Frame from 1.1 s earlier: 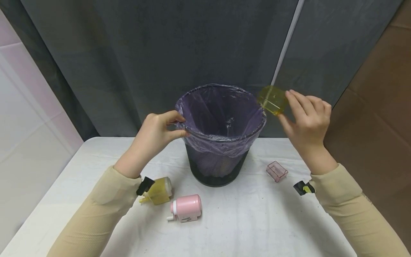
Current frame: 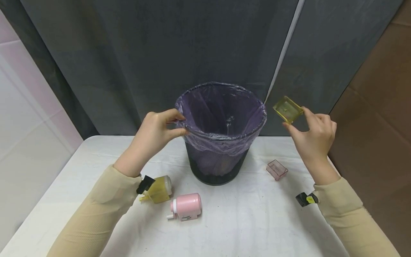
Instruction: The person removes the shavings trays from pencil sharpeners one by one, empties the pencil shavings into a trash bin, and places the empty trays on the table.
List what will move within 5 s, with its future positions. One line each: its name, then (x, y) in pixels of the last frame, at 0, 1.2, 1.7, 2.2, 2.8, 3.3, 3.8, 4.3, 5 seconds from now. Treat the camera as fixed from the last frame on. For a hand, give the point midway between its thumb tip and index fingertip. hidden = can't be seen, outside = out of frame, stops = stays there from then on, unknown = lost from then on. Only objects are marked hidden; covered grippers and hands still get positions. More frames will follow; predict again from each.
transparent yellow shavings tray: (288, 110) (297, 131) (296, 138) (297, 144) (298, 151) (296, 155) (296, 159) (296, 162) (295, 165)
right hand: (283, 116) (290, 136) (290, 144) (291, 149) (292, 156) (291, 160) (291, 163) (291, 165) (291, 168)

